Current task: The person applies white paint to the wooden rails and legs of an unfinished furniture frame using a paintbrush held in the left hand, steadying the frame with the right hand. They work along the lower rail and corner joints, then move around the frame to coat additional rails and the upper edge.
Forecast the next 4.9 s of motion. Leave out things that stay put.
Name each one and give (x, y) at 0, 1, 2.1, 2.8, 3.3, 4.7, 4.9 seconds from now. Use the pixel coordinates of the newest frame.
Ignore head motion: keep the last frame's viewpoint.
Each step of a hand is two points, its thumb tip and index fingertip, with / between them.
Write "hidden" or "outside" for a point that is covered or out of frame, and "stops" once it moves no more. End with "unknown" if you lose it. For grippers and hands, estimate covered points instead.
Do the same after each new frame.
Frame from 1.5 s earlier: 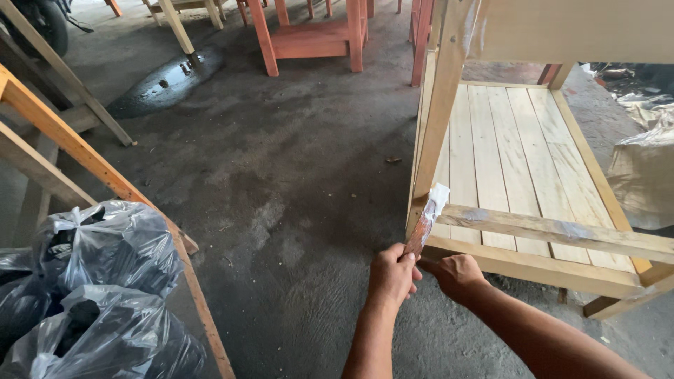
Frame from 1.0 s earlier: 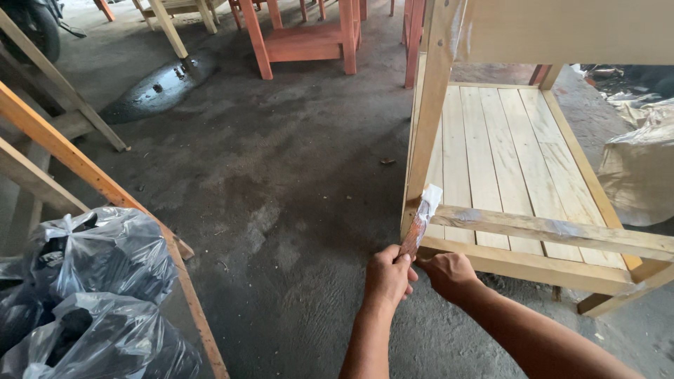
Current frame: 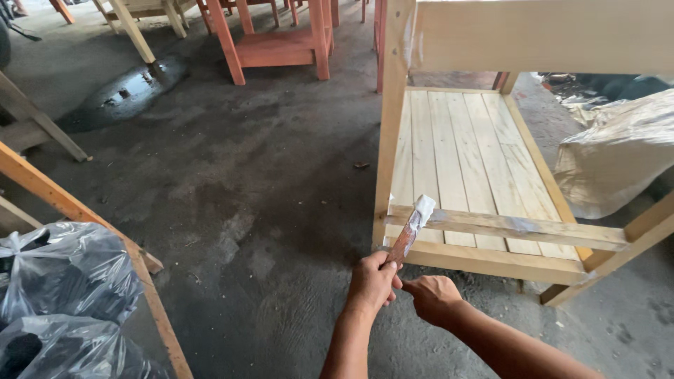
flat wooden stick with white-coated tip: (408, 235) (417, 232) (510, 49) (547, 26) (547, 108) outside outside
left hand: (393, 261)/(400, 267) (409, 243)/(420, 251) (494, 101)/(506, 110) (525, 83)/(537, 104) (525, 163)/(526, 172) outside outside
right hand: (422, 299)/(405, 291) (494, 210)/(479, 212) (643, 40)/outside outside outside unknown

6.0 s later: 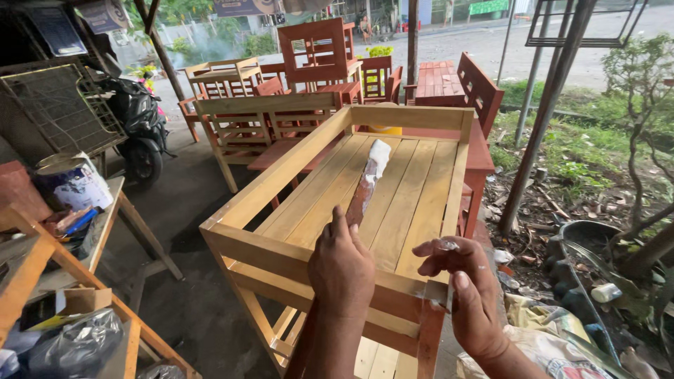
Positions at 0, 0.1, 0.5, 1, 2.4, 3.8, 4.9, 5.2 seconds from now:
flat wooden stick with white-coated tip: (360, 200) (359, 198) (360, 207) (312, 201) (279, 188) (223, 236) (210, 260) (201, 262)
unfinished wooden three-tier shelf frame: (353, 258) (354, 258) (359, 257) (345, 253) (361, 247) (325, 237) stops
left hand: (356, 227)/(340, 209) (354, 228)/(332, 203) (351, 235)/(334, 205) (297, 230)/(288, 198) (269, 209)/(270, 185) (214, 261)/(216, 260) (204, 284)/(204, 290) (196, 290)/(196, 297)
right hand: (458, 273)/(439, 246) (457, 278)/(437, 247) (474, 303)/(439, 248) (395, 318)/(363, 258) (295, 296)/(307, 247) (292, 218)/(262, 192) (275, 248)/(249, 231) (257, 288)/(240, 282)

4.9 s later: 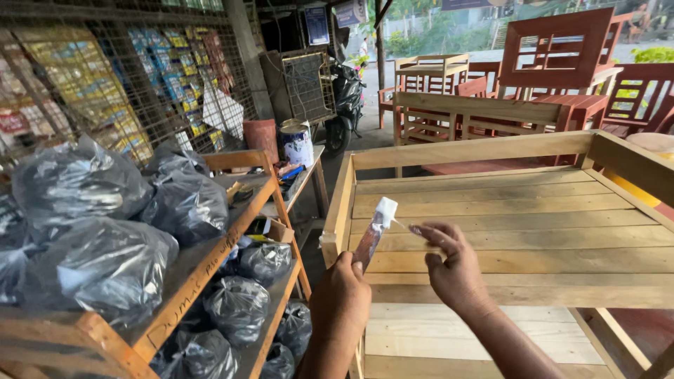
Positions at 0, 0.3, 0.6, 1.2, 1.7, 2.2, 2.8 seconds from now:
right hand: (429, 257)/(410, 230) (396, 285)/(383, 271) (385, 295)/(374, 277) (378, 302)/(373, 274) (386, 307)/(374, 283) (386, 306)/(374, 289) (383, 300)/(374, 272)

